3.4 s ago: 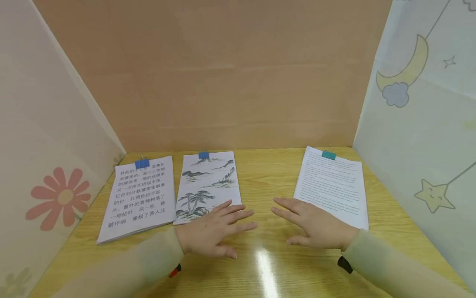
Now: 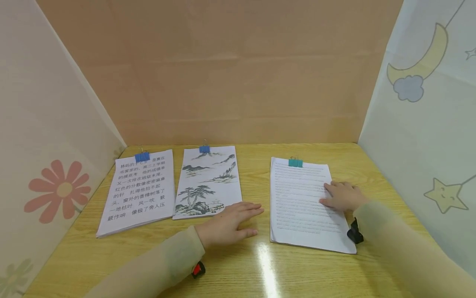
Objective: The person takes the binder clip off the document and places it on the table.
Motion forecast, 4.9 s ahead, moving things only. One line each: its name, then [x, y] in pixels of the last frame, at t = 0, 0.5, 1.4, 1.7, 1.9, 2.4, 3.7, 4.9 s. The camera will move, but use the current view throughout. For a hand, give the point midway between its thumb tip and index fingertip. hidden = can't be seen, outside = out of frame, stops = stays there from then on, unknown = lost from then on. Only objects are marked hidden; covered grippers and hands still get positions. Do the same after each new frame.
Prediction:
printed English text document: [307, 201] [296, 211] [289, 226] [291, 227] [288, 226] [278, 226] [252, 228] [246, 230]
teal binder clip: [295, 163] [284, 171] [278, 180] [277, 180] [277, 178] [272, 172] [245, 169] [239, 169]
left hand: [265, 222] [263, 187] [263, 175] [266, 178] [265, 177] [256, 172] [227, 164] [221, 167]
right hand: [327, 194] [317, 204] [316, 207] [320, 193] [319, 186] [308, 175] [251, 154] [238, 157]

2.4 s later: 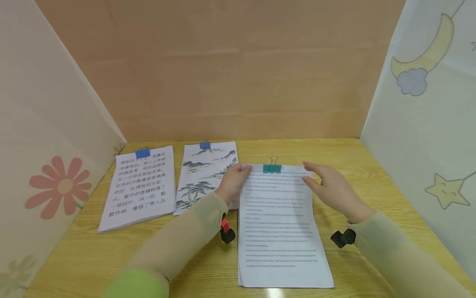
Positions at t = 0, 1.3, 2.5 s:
printed English text document: [279, 222] [253, 224] [248, 225]
teal binder clip: [272, 168] [246, 165] [240, 165]
left hand: [256, 168] [227, 161] [222, 164]
right hand: [309, 171] [251, 150] [238, 153]

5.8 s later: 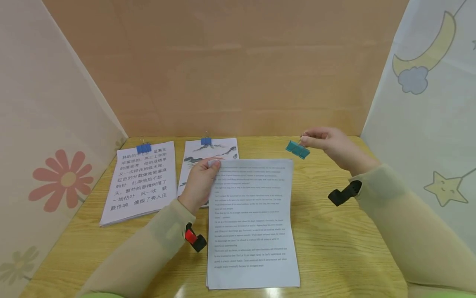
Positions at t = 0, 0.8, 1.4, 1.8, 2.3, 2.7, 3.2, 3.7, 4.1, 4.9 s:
printed English text document: [251, 221] [255, 221] [261, 221] [264, 221] [274, 220] [300, 217] [329, 218] [334, 215] [338, 216] [339, 210]
teal binder clip: [297, 150] [299, 183] hidden hidden hidden hidden hidden hidden hidden [286, 180]
left hand: [225, 161] [229, 162] [235, 163] [238, 163] [249, 162] [276, 160] [302, 162] [304, 158] [302, 158] [287, 171]
right hand: [305, 139] [300, 172] [295, 181] [296, 178] [298, 174] [344, 159] [377, 157] [332, 191] [311, 268] [319, 255]

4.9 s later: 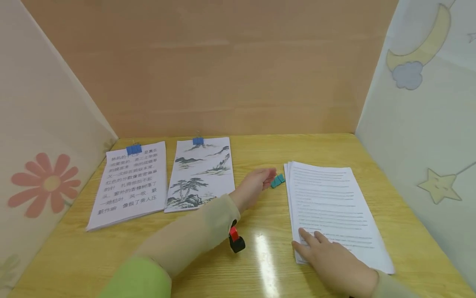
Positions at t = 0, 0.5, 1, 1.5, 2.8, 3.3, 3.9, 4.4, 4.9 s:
printed English text document: [330, 211] [334, 195] [340, 176] [341, 171] stops
landscape painting document: [202, 172] [202, 172] [202, 172] [202, 172] [203, 172] [204, 172] [213, 191] [216, 219] [227, 226]
blue binder clip: [198, 141] [198, 141] [198, 141] [198, 141] [198, 141] [199, 141] [210, 154] [220, 170] [224, 177]
left hand: [279, 171] [266, 193] [239, 211] [222, 204] [181, 152] [184, 154] [198, 169] [205, 187] [210, 205]
right hand: [311, 257] [322, 235] [324, 209] [325, 200] [279, 205] [268, 189] [251, 167] [245, 170] [252, 178]

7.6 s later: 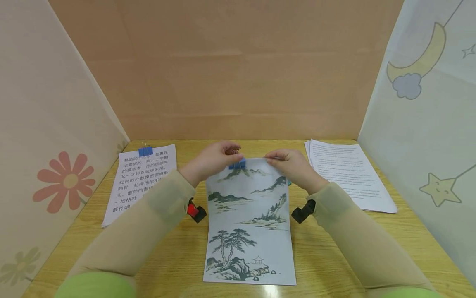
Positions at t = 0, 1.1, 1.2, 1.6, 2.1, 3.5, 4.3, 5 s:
landscape painting document: [248, 217] [249, 218] [249, 218] [248, 216] [246, 214] [245, 195] [258, 191] [258, 191]
blue binder clip: [237, 164] [234, 157] [233, 156] [233, 154] [236, 159] [213, 171] [214, 178] [217, 178]
left hand: [246, 152] [240, 145] [240, 144] [239, 142] [241, 147] [217, 162] [219, 170] [220, 171]
right hand: [269, 160] [267, 161] [267, 161] [268, 160] [265, 160] [265, 153] [273, 150] [273, 148]

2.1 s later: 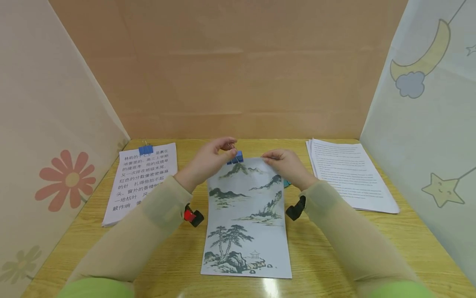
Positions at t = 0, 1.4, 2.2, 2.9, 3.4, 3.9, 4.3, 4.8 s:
teal binder clip: [286, 183] [286, 183] [286, 183] [286, 183] [286, 183] [286, 183] [286, 183] [304, 169]
landscape painting document: [246, 214] [245, 194] [258, 190] [258, 190] [258, 187] [258, 187] [259, 180] [272, 168]
blue binder clip: [236, 158] [213, 170] [215, 177] stops
left hand: [241, 146] [217, 161] [220, 169] [220, 170] [218, 169] [215, 166] [212, 163] [204, 170]
right hand: [266, 159] [266, 152] [274, 149] [274, 148] [249, 192] [252, 229] [255, 217] [269, 203]

